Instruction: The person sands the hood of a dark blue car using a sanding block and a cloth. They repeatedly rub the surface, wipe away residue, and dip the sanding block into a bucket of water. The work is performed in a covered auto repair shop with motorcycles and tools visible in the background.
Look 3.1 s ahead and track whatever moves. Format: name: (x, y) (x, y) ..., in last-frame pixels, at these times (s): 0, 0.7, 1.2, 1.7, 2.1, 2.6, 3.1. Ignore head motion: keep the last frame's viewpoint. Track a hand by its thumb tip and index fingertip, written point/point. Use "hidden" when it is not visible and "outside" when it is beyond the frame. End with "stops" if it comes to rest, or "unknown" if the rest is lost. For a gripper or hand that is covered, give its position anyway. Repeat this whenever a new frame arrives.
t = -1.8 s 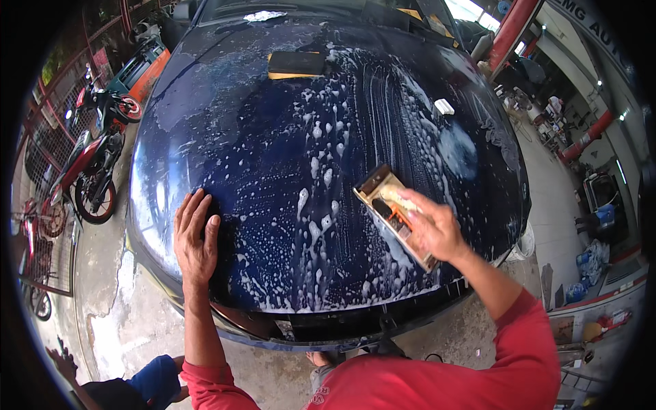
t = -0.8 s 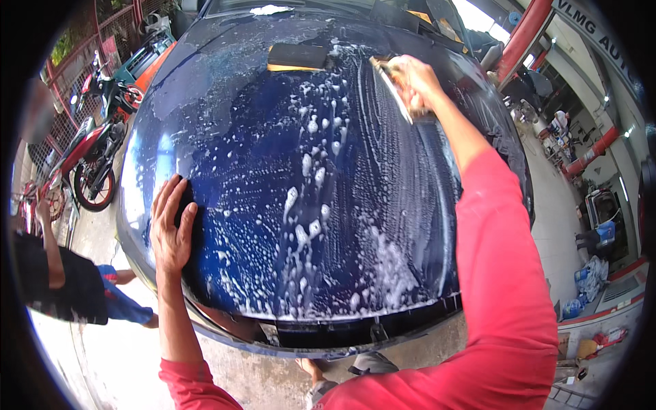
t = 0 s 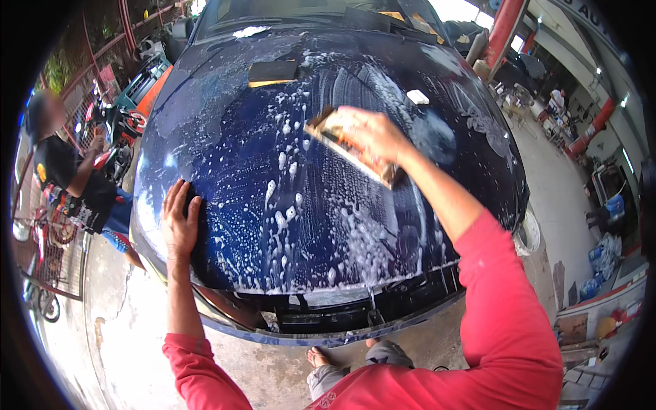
wooden sanding block with handle: (354, 146) (363, 173) (367, 196) (346, 106) (332, 106) (356, 208) (323, 174)
left hand: (196, 197)/(184, 183) (344, 181)/(351, 147) (352, 208)/(351, 176) (344, 93)/(338, 75) (330, 96)/(325, 76) (339, 217)/(340, 183) (312, 183)/(304, 155)
right hand: (343, 128)/(336, 110) (480, 163)/(495, 136) (480, 158)/(492, 136) stops

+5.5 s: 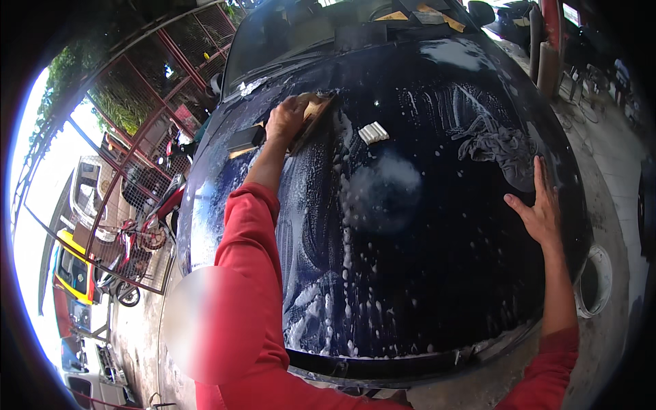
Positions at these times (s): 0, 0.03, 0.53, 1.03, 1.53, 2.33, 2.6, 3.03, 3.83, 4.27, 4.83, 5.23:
wooden sanding block with handle: (311, 118) (310, 119) (297, 184) (293, 283) (292, 210) (276, 288) (287, 153) (287, 292) (261, 277) (274, 234) (290, 159) (289, 209)
left hand: (304, 103)/(298, 101) (304, 108)/(298, 105) (287, 172)/(283, 156) (281, 280)/(276, 252) (283, 205)/(280, 182) (272, 289)/(265, 259) (285, 137)/(288, 127) (283, 296)/(280, 269) (257, 281)/(252, 254) (271, 235)/(268, 210) (288, 139)/(286, 132) (277, 191)/(268, 174)
right hand: (509, 197)/(539, 156) (508, 196)/(539, 156) (507, 195)/(538, 155) (512, 190)/(539, 154) (518, 186)/(539, 154) (521, 183)/(543, 155) (522, 187)/(542, 156) (517, 185)/(540, 155) (525, 181)/(543, 155) (527, 179)/(545, 155) (523, 183)/(542, 158) (526, 182)/(553, 156)

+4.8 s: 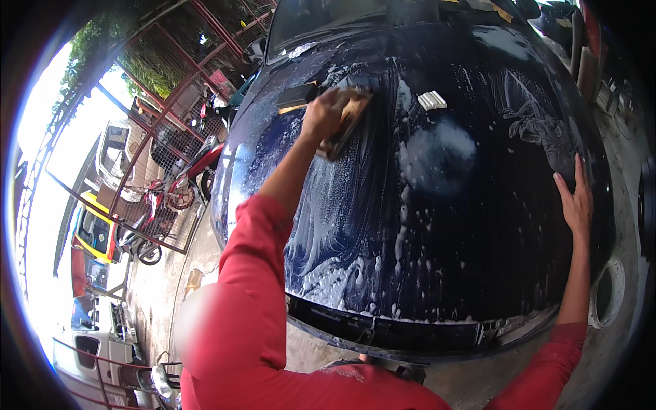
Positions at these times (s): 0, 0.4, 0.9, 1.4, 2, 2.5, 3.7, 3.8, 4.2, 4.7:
wooden sanding block with handle: (344, 121) (340, 169) (335, 246) (350, 125) (348, 102) (261, 248) stops
grey cloth: (546, 136) (546, 136) (546, 136) (546, 136) (546, 136) (540, 191) (472, 171) (454, 156) (358, 112) (364, 172)
white ridged soap bar: (432, 100) (432, 100) (432, 100) (432, 100) (432, 100) (432, 100) (432, 100) (432, 100) (371, 68) (374, 67)
left hand: (345, 101)/(342, 94) (331, 150)/(321, 133) (323, 233)/(316, 205) (345, 108)/(340, 93) (350, 88)/(354, 85) (265, 252)/(260, 233) (263, 257)/(253, 239) stops
right hand: (561, 175)/(579, 154) (564, 174)/(590, 154) (560, 177)/(579, 156) (566, 178)/(583, 159) (568, 126)/(592, 118) (537, 178)/(561, 170) (450, 149)/(475, 111) (426, 132)/(462, 91) (340, 96)/(381, 73) (372, 171)/(403, 139)

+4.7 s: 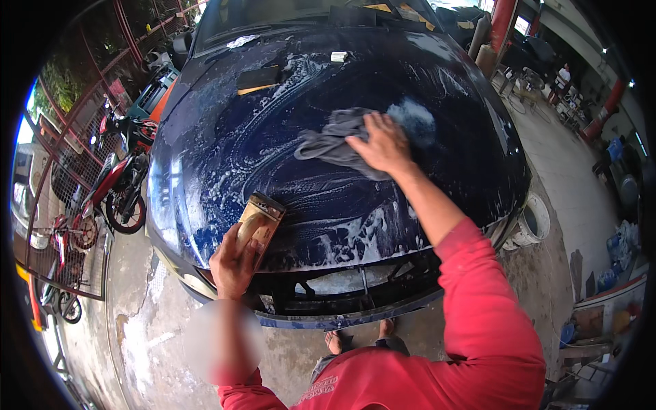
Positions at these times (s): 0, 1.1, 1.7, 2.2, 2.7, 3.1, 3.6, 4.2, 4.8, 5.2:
wooden sanding block with handle: (255, 232) (214, 337) (261, 374) (262, 370) (238, 343) (249, 225) (250, 226) (278, 234) (360, 141) (350, 115)
grey cloth: (343, 142) (351, 197) (467, 193) (237, 262) (421, 139) (467, 136) (467, 136) (467, 136) (451, 112) (458, 116)
left hand: (253, 241)/(239, 223) (204, 329)/(199, 324) (245, 369)/(251, 371) (249, 366)/(252, 365) (224, 336)/(223, 331) (236, 217)/(225, 216) (242, 216)/(232, 223) (275, 223)/(266, 225) (356, 121)/(346, 108) (351, 104)/(343, 88)
right hand: (351, 141)/(371, 115) (355, 200)/(354, 173) (450, 206)/(467, 173) (218, 261)/(215, 249) (404, 124)/(405, 111) (339, 195)/(342, 149) (291, 133)/(294, 106) (443, 194)/(453, 160) (458, 131)/(463, 103) (461, 134)/(465, 104)

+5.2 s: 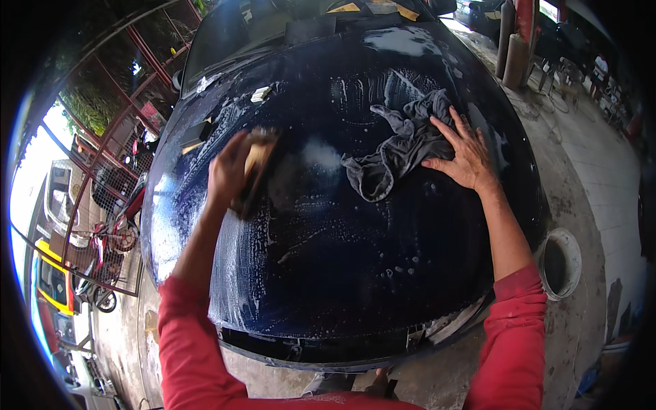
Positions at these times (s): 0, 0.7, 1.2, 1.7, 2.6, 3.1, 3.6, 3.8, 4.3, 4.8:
wooden sanding block with handle: (254, 170) (266, 133) (261, 213) (252, 283) (249, 133) (226, 220) (242, 266) (249, 166) (242, 266) (245, 212)
left hand: (250, 158)/(245, 139) (261, 113)/(259, 107) (252, 201)/(248, 177) (241, 284)/(237, 258) (247, 124)/(253, 115) (224, 223)/(224, 195) (235, 268)/(231, 239) (243, 167)/(249, 150) (236, 255)/(229, 232) (239, 203)/(237, 182)
right hand: (423, 168)/(435, 119) (429, 163)/(439, 117) (429, 162)/(441, 116) (430, 162)/(441, 118) (438, 162)/(448, 116) (437, 158)/(449, 115) stops

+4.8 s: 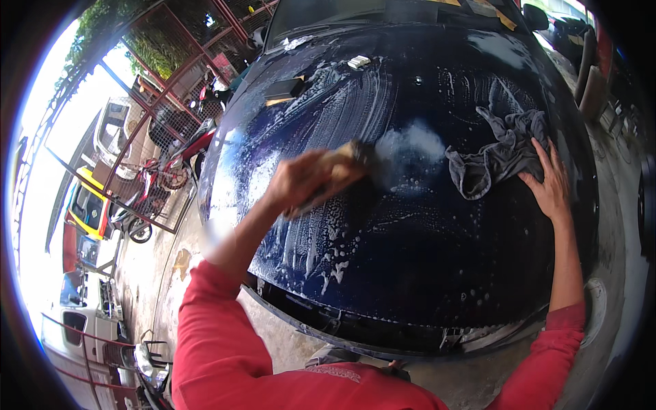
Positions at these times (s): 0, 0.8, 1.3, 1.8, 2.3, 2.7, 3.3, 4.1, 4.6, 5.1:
wooden sanding block with handle: (331, 177) (284, 238) (346, 195) (310, 237) (350, 100) (315, 166) (311, 178) (354, 98) (350, 165) (327, 240)
left hand: (327, 167)/(329, 145) (277, 240)/(281, 215) (352, 196)/(362, 171) (233, 177)/(233, 161) (221, 219)/(220, 200) (222, 222)/(221, 204) (221, 222)/(221, 206) (220, 222)/(222, 206) (220, 222)/(221, 206) (225, 165)/(228, 146)
right hand: (520, 174)/(536, 137) (536, 178)/(570, 150) (526, 182)/(556, 157) (316, 245)/(318, 213) (337, 87)/(351, 71) (317, 156)/(319, 133) (314, 170)/(314, 146) (349, 86)/(356, 73) (355, 156)/(352, 136) (337, 240)/(338, 213)

